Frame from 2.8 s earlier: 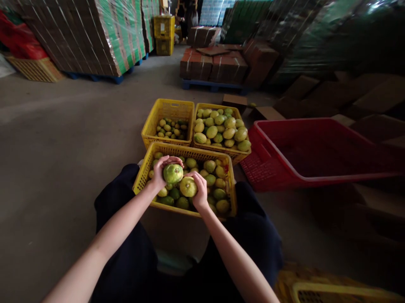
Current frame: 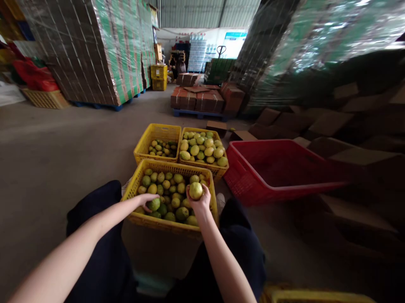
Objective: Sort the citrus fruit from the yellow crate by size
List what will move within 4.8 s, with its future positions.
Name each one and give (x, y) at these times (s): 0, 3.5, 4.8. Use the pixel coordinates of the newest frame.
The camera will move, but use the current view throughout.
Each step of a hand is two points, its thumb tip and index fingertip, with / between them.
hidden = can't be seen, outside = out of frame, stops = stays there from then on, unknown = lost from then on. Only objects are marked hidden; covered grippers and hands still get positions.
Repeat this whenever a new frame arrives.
left hand: (160, 182)/(158, 187) (159, 213)/(156, 217) (159, 233)/(159, 223)
right hand: (201, 182)/(199, 184) (172, 217)/(175, 219) (167, 189)/(168, 182)

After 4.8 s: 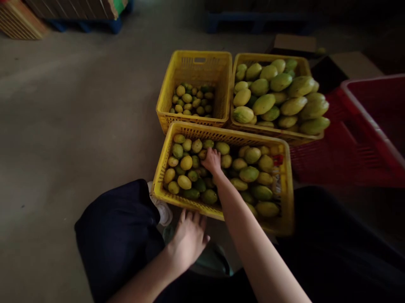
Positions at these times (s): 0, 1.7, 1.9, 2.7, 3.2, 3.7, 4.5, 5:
large yellow citrus fruit: hidden (352, 167) (323, 171) (307, 168) (299, 167) (277, 168) (265, 179) (250, 165)
small yellow-green citrus fruit: (170, 175) (170, 175) (170, 175) (174, 176) (198, 135) (196, 147) (219, 165) (210, 149)
left hand: (209, 234)/(204, 215) (195, 177)/(195, 171) unknown
right hand: (203, 161)/(205, 153) (390, 179)/(326, 140) (332, 182)/(308, 150) unknown

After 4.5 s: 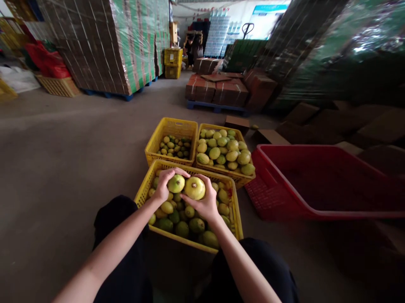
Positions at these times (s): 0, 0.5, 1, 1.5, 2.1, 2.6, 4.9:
large yellow citrus fruit: (195, 189) (193, 184) (193, 185) (193, 183) (194, 179) (200, 181) (185, 200)
small yellow-green citrus fruit: (176, 183) (177, 178) (177, 179) (175, 178) stops
left hand: (173, 171)/(188, 178) (172, 169)/(178, 167) (172, 170)/(176, 172) (171, 163)/(177, 168) (170, 160)/(173, 164) (169, 162)/(174, 163) (170, 164)/(172, 165)
right hand: (181, 195)/(193, 177) (194, 174)/(191, 179) (192, 175)/(191, 178) (183, 191)/(193, 169) (185, 186)/(197, 172) (206, 171)/(200, 172) (182, 210)/(186, 185)

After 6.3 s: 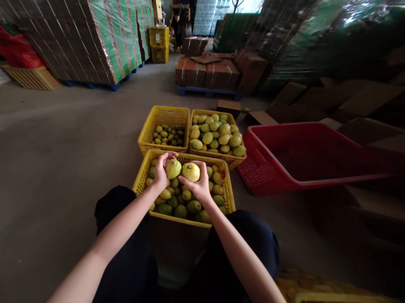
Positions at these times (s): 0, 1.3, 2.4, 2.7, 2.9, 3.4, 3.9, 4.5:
large yellow citrus fruit: (190, 173) (194, 166) (202, 160) (202, 159) (201, 158) (200, 157) stops
small yellow-green citrus fruit: (173, 168) (166, 156) (185, 159) (184, 158) (182, 155) (181, 155) stops
left hand: (165, 154)/(172, 156) (161, 152)/(168, 148) (190, 168)/(187, 152) (189, 167)/(184, 150) (179, 158)/(175, 151) (175, 152)/(177, 153) stops
right hand: (178, 177)/(190, 165) (198, 161)/(192, 162) (190, 167)/(206, 154) (193, 168)/(207, 154) (197, 169)/(205, 155) (205, 166)/(206, 155) (205, 163)/(203, 155) (204, 163)/(199, 157)

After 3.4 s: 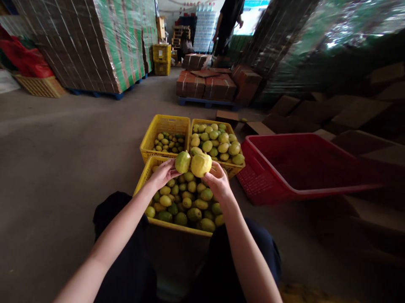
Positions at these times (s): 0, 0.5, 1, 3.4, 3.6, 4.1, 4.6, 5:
large yellow citrus fruit: (201, 164) (199, 163) (198, 166) (189, 183) (200, 167) (194, 173) (194, 172) (193, 178)
small yellow-green citrus fruit: (183, 162) (181, 162) (181, 164) (177, 167) (177, 164) (178, 171) (175, 169) (172, 166)
left hand: (177, 159)/(179, 160) (179, 160)/(179, 162) (178, 159)/(180, 161) (180, 161)/(181, 162) (175, 156)/(178, 159) (174, 158)/(181, 165) (171, 157)/(177, 162) (167, 155)/(173, 157)
right hand: (205, 172)/(207, 163) (206, 170)/(204, 163) (205, 170)/(200, 164) (183, 195)/(196, 194) (189, 174)/(197, 168) (184, 181)/(198, 167) (197, 172)/(195, 167) (197, 171)/(190, 173)

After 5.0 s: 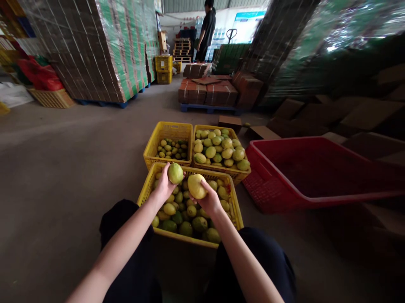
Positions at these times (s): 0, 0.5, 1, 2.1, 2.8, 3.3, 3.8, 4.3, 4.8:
large yellow citrus fruit: (197, 186) (198, 189) (200, 192) (206, 190) (202, 188) (199, 185) stops
small yellow-green citrus fruit: (175, 173) (174, 177) (176, 180) (174, 178) (175, 182) (174, 181) stops
left hand: (170, 162)/(176, 164) (172, 162)/(177, 166) (175, 164)/(179, 170) (175, 166)/(177, 168) (175, 173)/(179, 172) (171, 175)/(175, 173) (167, 167)/(171, 168) (168, 174)/(171, 171) unknown
right hand: (201, 178)/(193, 180) (206, 177)/(194, 179) (205, 181)/(196, 183) (210, 178)/(204, 178) (205, 176)/(202, 180) (201, 179)/(197, 180) stops

